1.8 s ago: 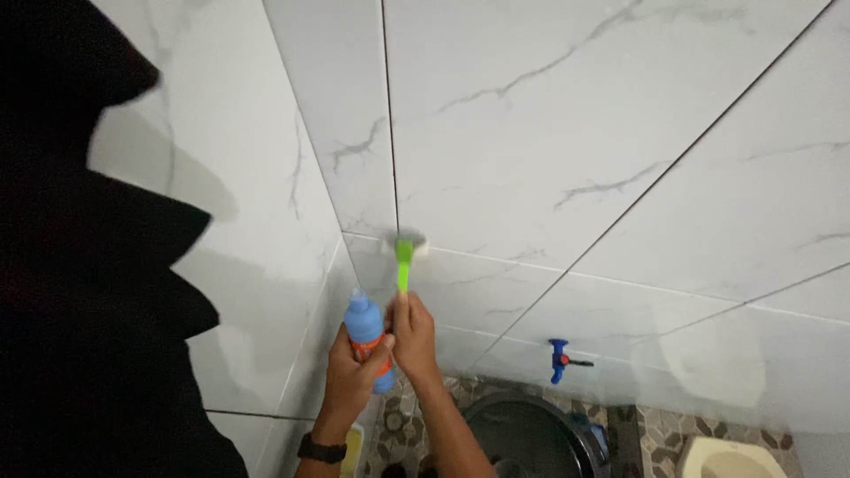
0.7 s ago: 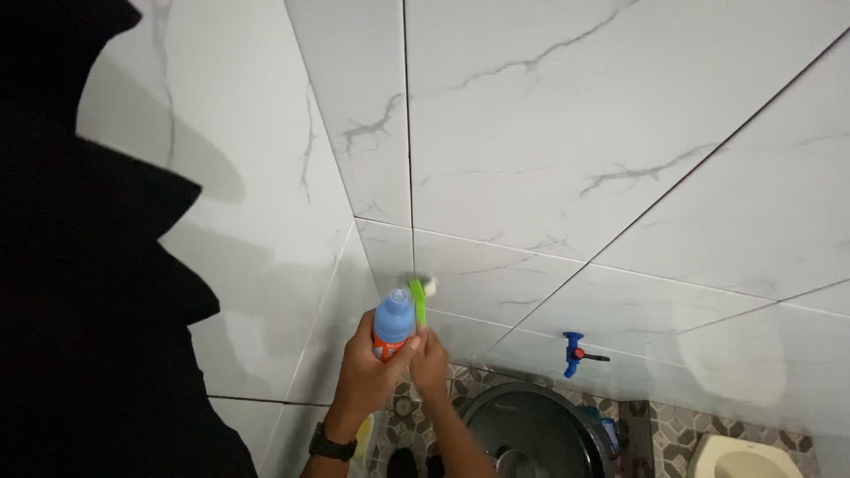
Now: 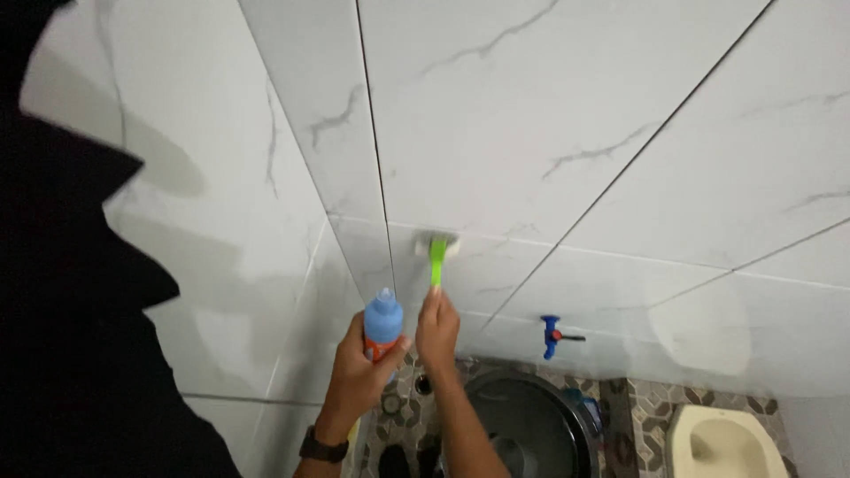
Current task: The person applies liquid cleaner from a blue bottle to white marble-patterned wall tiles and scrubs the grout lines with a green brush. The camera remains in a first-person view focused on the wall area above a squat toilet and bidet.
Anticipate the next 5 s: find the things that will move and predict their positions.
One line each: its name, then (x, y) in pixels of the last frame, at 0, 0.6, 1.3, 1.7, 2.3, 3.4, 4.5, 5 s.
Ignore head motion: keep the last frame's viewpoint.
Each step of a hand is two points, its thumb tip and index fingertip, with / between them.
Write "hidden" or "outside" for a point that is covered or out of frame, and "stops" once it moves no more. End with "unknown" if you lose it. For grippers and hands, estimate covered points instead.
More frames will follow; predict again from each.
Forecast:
green scrub brush: (437, 263) (418, 229) (410, 231) (412, 288) (437, 290) (475, 303) (524, 255) (532, 255)
right hand: (435, 295)/(423, 317) (423, 264)/(419, 285) (418, 264)/(412, 284) (416, 311)/(410, 331) (435, 321)/(424, 348) (469, 329)/(456, 354) (525, 286)/(505, 307) (527, 284)/(503, 312)

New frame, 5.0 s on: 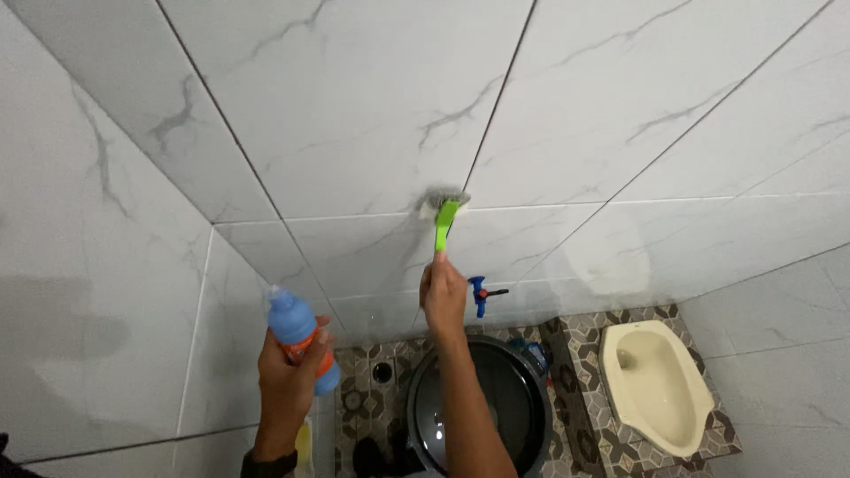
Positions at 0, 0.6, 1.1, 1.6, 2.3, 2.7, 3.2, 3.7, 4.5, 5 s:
blue cleaner bottle with orange label: (303, 340) (302, 346) (302, 337) (300, 339) (301, 341) (296, 347) (291, 345) (283, 346) (286, 349) (301, 350)
green scrub brush: (444, 226) (411, 248) (396, 235) (412, 250) (359, 222) (363, 292) (330, 291) (324, 269) (361, 296) (374, 290)
left hand: (322, 332)/(309, 317) (322, 332)/(313, 320) (322, 331)/(310, 316) (320, 330)/(311, 319) (323, 330)/(313, 324) (315, 335)/(305, 321) (308, 337)/(297, 315) (302, 336)/(294, 321) (305, 339)/(298, 327) (317, 339)/(309, 325)
right hand: (443, 256)/(426, 288) (411, 270)/(402, 296) (400, 264)/(390, 293) (412, 276)/(399, 301) (364, 251)/(355, 283) (366, 316)/(357, 346) (334, 318)/(328, 327) (330, 290)/(329, 321) (363, 322)/(360, 354) (378, 316)/(373, 349)

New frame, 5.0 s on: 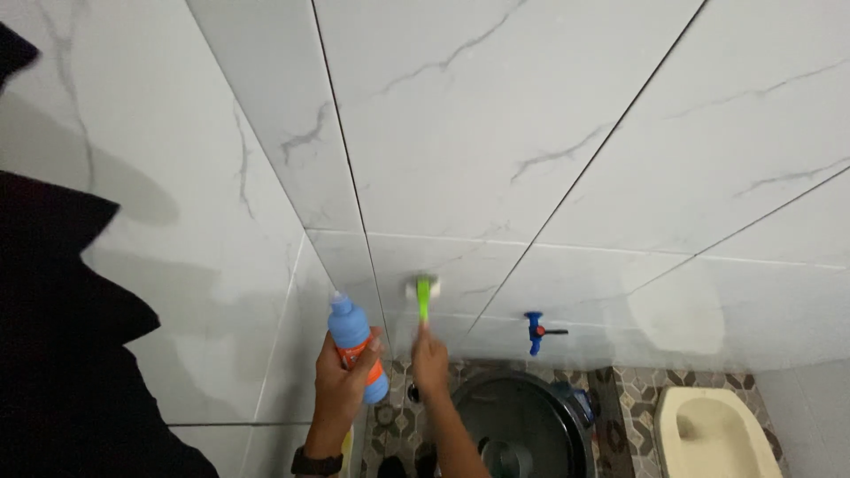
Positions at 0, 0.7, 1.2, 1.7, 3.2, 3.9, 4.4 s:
blue cleaner bottle with orange label: (357, 348) (367, 342) (349, 274) (377, 290) (402, 369) (374, 374) (353, 379)
green scrub brush: (424, 299) (474, 289) (477, 315) (498, 284) (527, 298) (517, 299) (437, 317)
left hand: (374, 339)/(366, 325) (384, 334)/(373, 317) (374, 272)/(355, 254) (396, 291)/(383, 277) (424, 364)/(410, 347) (392, 364)/(379, 351) (372, 364)/(362, 358)
right hand: (424, 325)/(417, 357) (475, 312)/(464, 339) (475, 333)/(462, 358) (494, 301)/(480, 323) (534, 336)/(536, 299) (522, 336)/(519, 304) (439, 339)/(443, 331)

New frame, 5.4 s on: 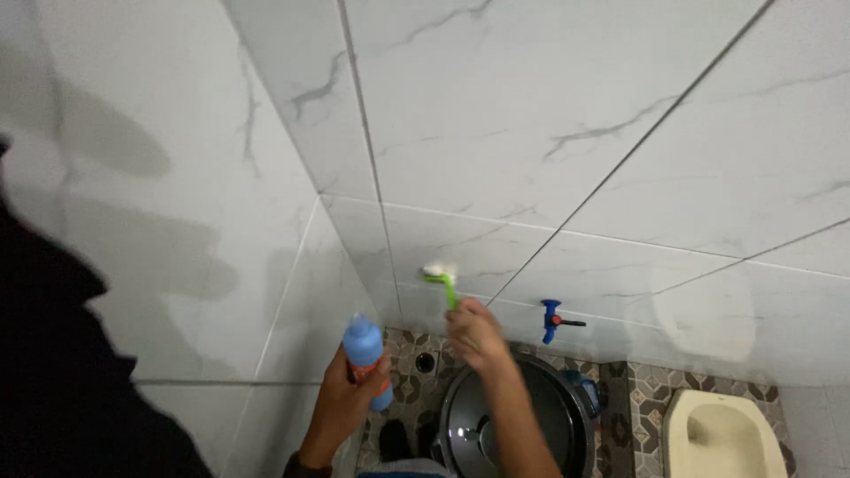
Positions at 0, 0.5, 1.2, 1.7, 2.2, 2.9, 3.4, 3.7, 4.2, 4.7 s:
blue cleaner bottle with orange label: (368, 361) (359, 368) (363, 359) (356, 338) (357, 338) (366, 329) (367, 337) (380, 339) (431, 346) (467, 272)
green scrub brush: (449, 289) (442, 288) (406, 281) (383, 277) (397, 287) (436, 285) (465, 288) (490, 299) (525, 295) (520, 310)
left hand: (386, 362)/(378, 349) (380, 371)/(372, 349) (384, 361)/(368, 345) (377, 336)/(362, 323) (377, 337)/(364, 320) (387, 328)/(370, 310) (390, 337)/(377, 316) (402, 345)/(391, 324) (447, 362)/(436, 339) (474, 268)/(472, 263)
right hand: (451, 316)/(456, 311) (443, 319)/(456, 312) (402, 304)/(410, 296) (382, 298)/(392, 285) (396, 308)/(405, 292) (432, 319)/(449, 307) (465, 310)/(470, 301) (499, 320)/(497, 323) (527, 324)/(541, 314) (514, 336)/(529, 324)

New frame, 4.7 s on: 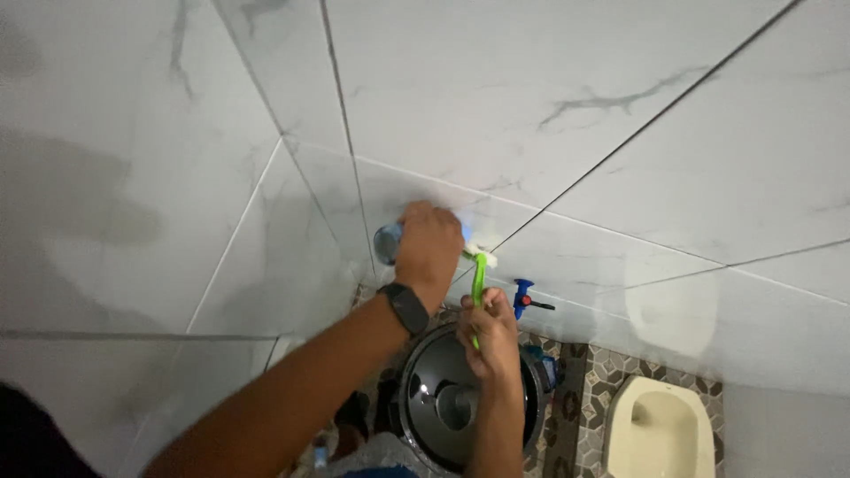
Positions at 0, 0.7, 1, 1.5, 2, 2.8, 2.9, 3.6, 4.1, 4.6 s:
blue cleaner bottle with orange label: (422, 238) (390, 249) (391, 257) (408, 238) (381, 261) (324, 289) (351, 289) (368, 287) (362, 278) (328, 287)
green scrub brush: (478, 284) (438, 252) (498, 261) (474, 269) (466, 255) (355, 236) (389, 238) (506, 204) (499, 186) (460, 178)
left hand: (432, 234)/(430, 228) (410, 267)/(385, 226) (386, 265)/(389, 227) (413, 251)/(407, 203) (403, 272)/(376, 232) (343, 279)/(338, 252) (369, 285)/(366, 258) (391, 290)/(379, 274) (387, 284)/(377, 259) (358, 290)/(342, 266)
right hand: (468, 312)/(486, 301) (440, 271)/(446, 259) (516, 315)/(523, 292) (485, 308)/(491, 286) (495, 281)/(479, 273) (353, 282)/(349, 229) (386, 299)/(385, 252) (492, 242)/(474, 258) (489, 221)/(465, 241) (453, 220)/(431, 246)

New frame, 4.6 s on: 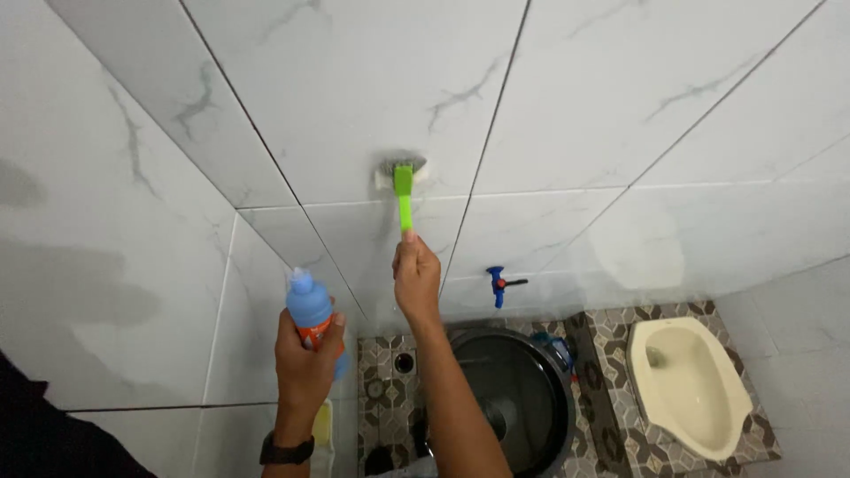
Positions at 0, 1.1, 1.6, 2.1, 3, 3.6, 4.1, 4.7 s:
blue cleaner bottle with orange label: (315, 321) (301, 337) (284, 370) (271, 384) hidden hidden hidden hidden
green scrub brush: (404, 198) (321, 199) (295, 202) (190, 266) (167, 223) outside (135, 211) outside
left hand: (340, 315)/(323, 300) (328, 329)/(297, 309) (302, 352)/(271, 315) (277, 363)/(261, 326) (236, 319)/(166, 276) (21, 241)/outside (228, 304)/(166, 260) (60, 160)/(53, 160)
right hand: (409, 234)/(398, 262) (330, 233)/(325, 258) (308, 243)/(298, 270) (265, 406)/(255, 341) unknown

